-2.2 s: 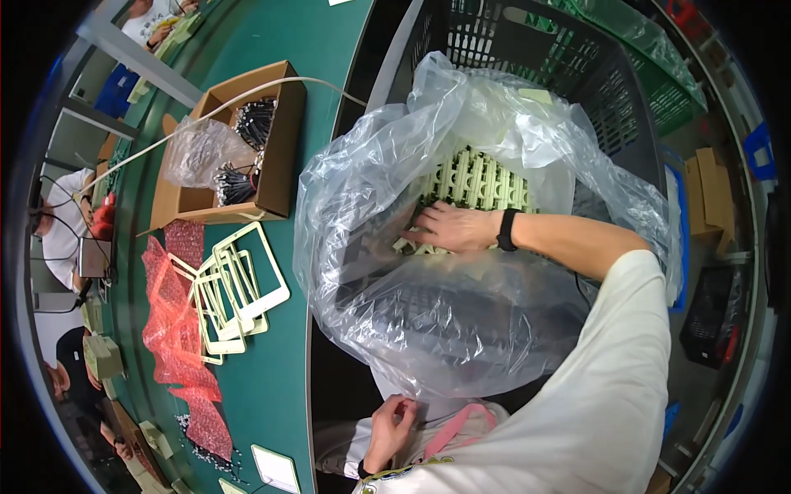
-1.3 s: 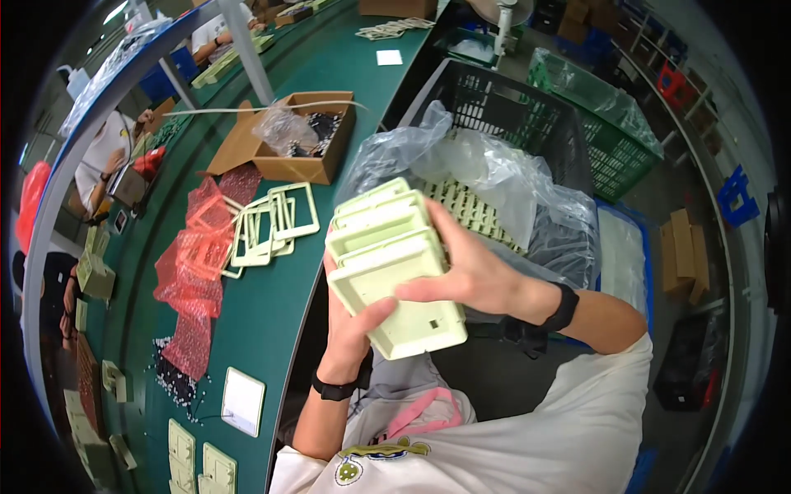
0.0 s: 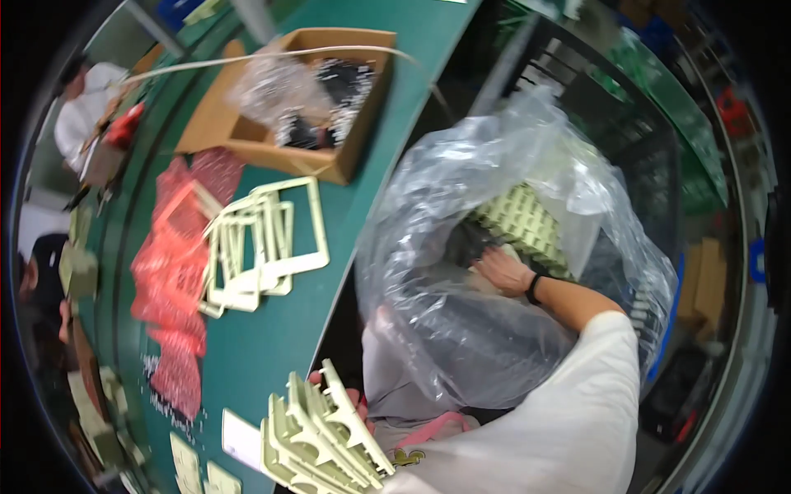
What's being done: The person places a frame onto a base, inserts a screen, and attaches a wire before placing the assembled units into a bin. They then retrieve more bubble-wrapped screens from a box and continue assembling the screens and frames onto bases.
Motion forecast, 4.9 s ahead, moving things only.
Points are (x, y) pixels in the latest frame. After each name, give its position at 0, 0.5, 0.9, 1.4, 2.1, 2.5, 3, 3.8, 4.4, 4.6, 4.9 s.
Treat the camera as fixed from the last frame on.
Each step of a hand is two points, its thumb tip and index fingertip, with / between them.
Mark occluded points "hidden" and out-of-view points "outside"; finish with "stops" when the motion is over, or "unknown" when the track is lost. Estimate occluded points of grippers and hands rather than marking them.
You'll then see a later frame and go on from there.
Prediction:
stack of pale green plastic bases: (324, 435) outside (140, 476) (138, 414) (145, 412) (149, 413) (151, 408) (137, 406) stops
pale green plastic base: (494, 269) (590, 235) (542, 486) (297, 481) (258, 426) (256, 395) (258, 390) (258, 380) (256, 376) (257, 372) (262, 369)
pale green plastic housing: hidden hidden hidden hidden hidden hidden hidden (169, 389) (175, 393) (159, 403) (139, 424)
left hand: (299, 428)/(313, 398) outside/(234, 451) (140, 474)/(130, 447) (134, 405)/(135, 389) (140, 403)/(136, 392) (144, 402)/(136, 396) (148, 398)/(140, 401) (153, 395)/(147, 409) (159, 403)/(155, 407) (141, 417)/(141, 412) (131, 427)/(134, 425)
right hand: (494, 278)/(479, 260) (595, 237)/(573, 230) outside/(513, 423) outside/(279, 473) (263, 438)/(246, 413) (247, 393)/(240, 375) (251, 386)/(240, 369) (251, 374)/(240, 360) (249, 369)/(239, 358) (249, 365)/(240, 354) (254, 359)/(244, 345)

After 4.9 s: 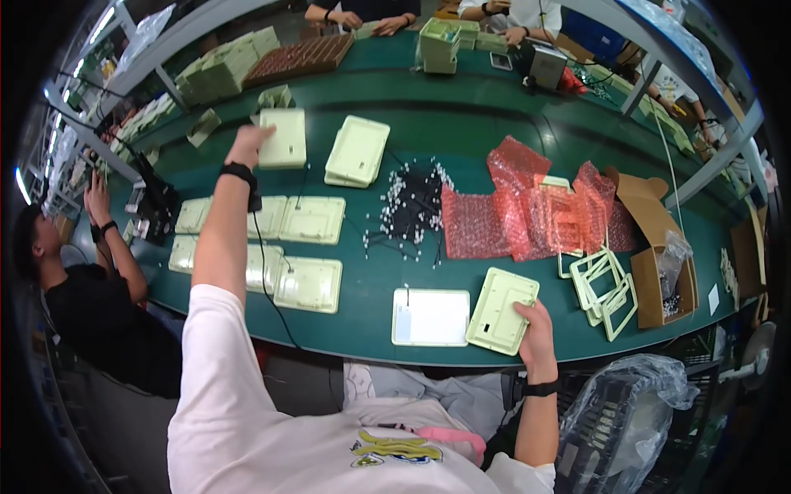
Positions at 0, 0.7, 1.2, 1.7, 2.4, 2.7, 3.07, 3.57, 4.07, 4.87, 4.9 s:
pale green plastic base: (502, 311) (517, 314) (507, 332) (492, 336) (384, 294) (381, 305) (388, 304) (391, 304) (396, 307) (311, 302) (308, 302)
pale green plastic housing: (282, 137) (309, 162) stops
assembled pale green unit with wire: (308, 284) (308, 284) (308, 284) (308, 284) (308, 284) (308, 284) (308, 284) (308, 284) (308, 284) (294, 277) (292, 277)
left hand: (278, 127)/(278, 130) (279, 126)/(283, 121) (400, 310)/(411, 291) (418, 297)/(431, 290) (388, 306)/(394, 273) (392, 336)/(404, 293) (392, 336)/(405, 294) (389, 337)/(405, 296) (400, 337)/(413, 296) (329, 310)/(319, 281) (328, 310)/(319, 280)
right hand: (518, 305)/(512, 287) (535, 315)/(533, 308) (544, 360)/(521, 329) (520, 374)/(509, 324) (434, 339)/(419, 282) (438, 345)/(422, 292) (445, 346)/(425, 292) (447, 350)/(429, 300) (452, 349)/(442, 299) (388, 321)/(369, 277) (387, 320)/(368, 277)

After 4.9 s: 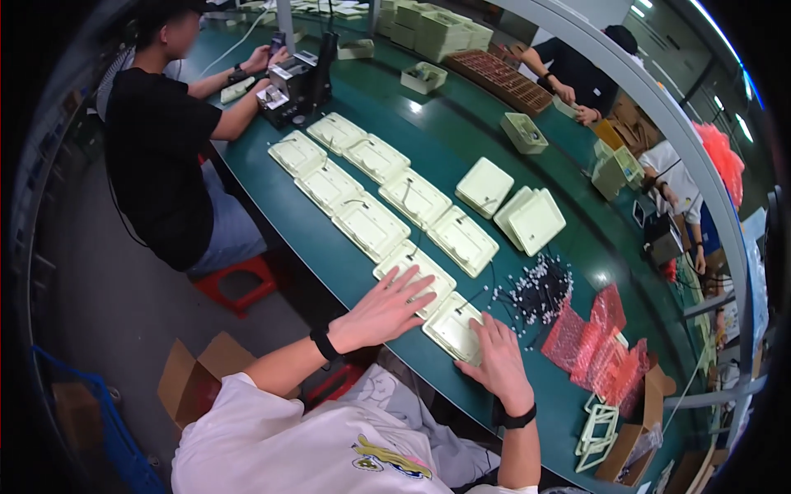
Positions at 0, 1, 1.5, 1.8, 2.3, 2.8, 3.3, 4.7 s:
pale green plastic base: (457, 327) (511, 373) (556, 398) (556, 398) (556, 398) (556, 398) hidden hidden
long red bubble wrap sheet: (596, 356) (596, 356) (596, 356) (590, 348) (663, 400) (601, 394) (602, 404) (262, 446)
left hand: (420, 323)/(432, 294) (448, 357)/(460, 356) (490, 417)/(487, 411) (493, 414)/(502, 403) (612, 332)/(617, 322) (593, 321)/(601, 314) (590, 317)/(598, 310) outside
right hand: (460, 363)/(474, 321) (446, 353)/(483, 312) (577, 424)/(599, 419) (610, 378)/(630, 373) (685, 396)/(686, 386) (592, 356)/(607, 348) (597, 362)/(606, 360) (237, 441)/(241, 441)

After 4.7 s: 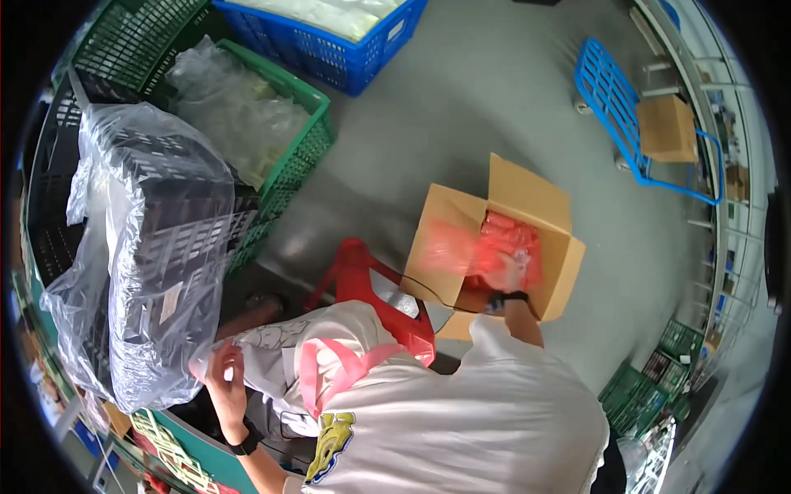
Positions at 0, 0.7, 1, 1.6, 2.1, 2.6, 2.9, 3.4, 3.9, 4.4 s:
long red bubble wrap sheet: (470, 253) (516, 274) (505, 281) (494, 290) (490, 285) (490, 285) (490, 285) (490, 285) hidden hidden
red bubble-wrapped pack of screens: hidden hidden hidden hidden hidden (449, 268) (448, 267) (459, 267) (524, 268) (391, 321)
left hand: (244, 353)/(234, 337) (205, 323)/(204, 308) (295, 307)/(291, 290) (410, 272)/(401, 230) (408, 266)/(394, 228) (411, 263)/(390, 227) (407, 265)/(388, 228) (405, 266)/(390, 228) (408, 262)/(402, 229) (401, 347)/(357, 297)
right hand: (499, 256)/(495, 251) (535, 278)/(551, 269) (523, 282)/(531, 268) (469, 293)/(474, 288) (446, 264)/(450, 252) (434, 268)/(436, 253) (436, 270)/(435, 253) (440, 276)/(439, 253) (514, 286)/(537, 253) (415, 321)/(399, 263)

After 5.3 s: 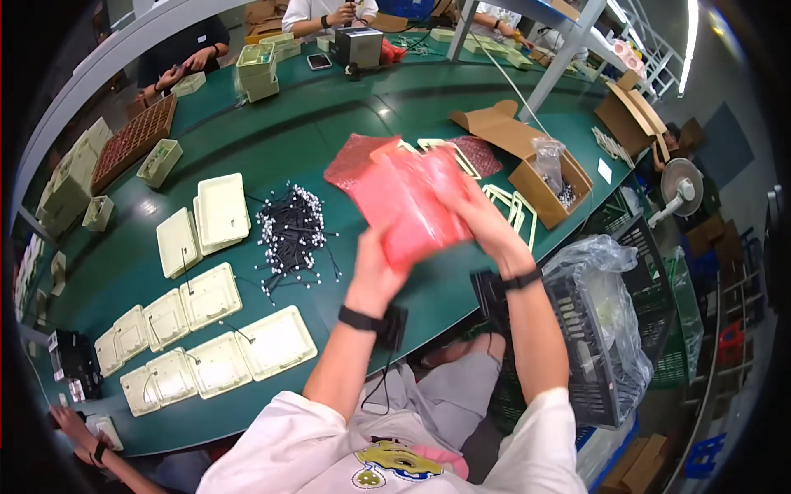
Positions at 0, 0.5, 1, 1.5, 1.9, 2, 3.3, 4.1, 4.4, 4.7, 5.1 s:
red bubble-wrapped pack of screens: (412, 216) (334, 166) (333, 164) (332, 162) (332, 164) (334, 164) (361, 150) (362, 150) (357, 151) (378, 153) (367, 145)
red bubble-wrapped pack of screens: (426, 173) (364, 146) (364, 147) (364, 147) (364, 148) (367, 146) (393, 144) (394, 141) (392, 143) (414, 147) (417, 157)
pale green plastic frames: (447, 156) (411, 178) (422, 171) (451, 163) (449, 148) (449, 141) (472, 170) stops
left hand: (392, 212)/(403, 198) (321, 159)/(339, 151) unknown
right hand: (437, 189)/(431, 175) (405, 160)/(416, 141) (437, 160)/(439, 155) (469, 153)/(466, 152) (463, 132)/(464, 131) (464, 124)/(468, 123) (430, 213)/(431, 206) (286, 231)/(280, 223) (405, 123)/(415, 108) (412, 139)/(405, 143) (416, 142)/(428, 132)

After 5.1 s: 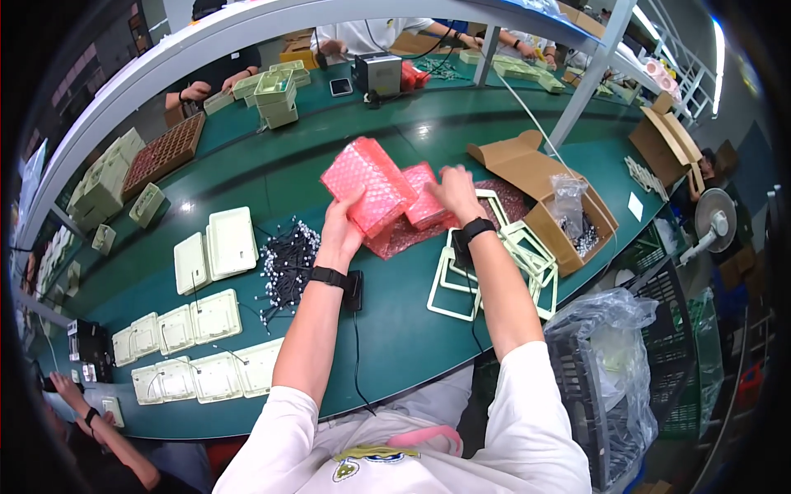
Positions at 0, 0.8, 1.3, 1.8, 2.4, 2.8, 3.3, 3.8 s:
red bubble-wrapped pack of screens: (368, 186) (430, 289) (390, 348) (388, 332) (376, 340) (381, 341) (383, 287) (374, 226)
red bubble-wrapped pack of screens: (426, 195) (405, 208) stops
thin stack of white screens: hidden hidden hidden hidden hidden hidden (401, 277) (371, 201)
left hand: (359, 191)/(362, 181) (399, 315)/(387, 279) (390, 353)/(368, 312) (379, 338)/(367, 312) (377, 338)/(365, 306) (376, 343)/(386, 321) (354, 260)/(398, 255) (366, 204)/(366, 195)
right hand: (424, 180)/(438, 168) (439, 299)/(437, 273) (408, 339)/(408, 309) (419, 304)/(420, 308) (406, 361)/(414, 367) (433, 359)/(443, 366) (417, 269)/(435, 264) (442, 157)/(453, 141)

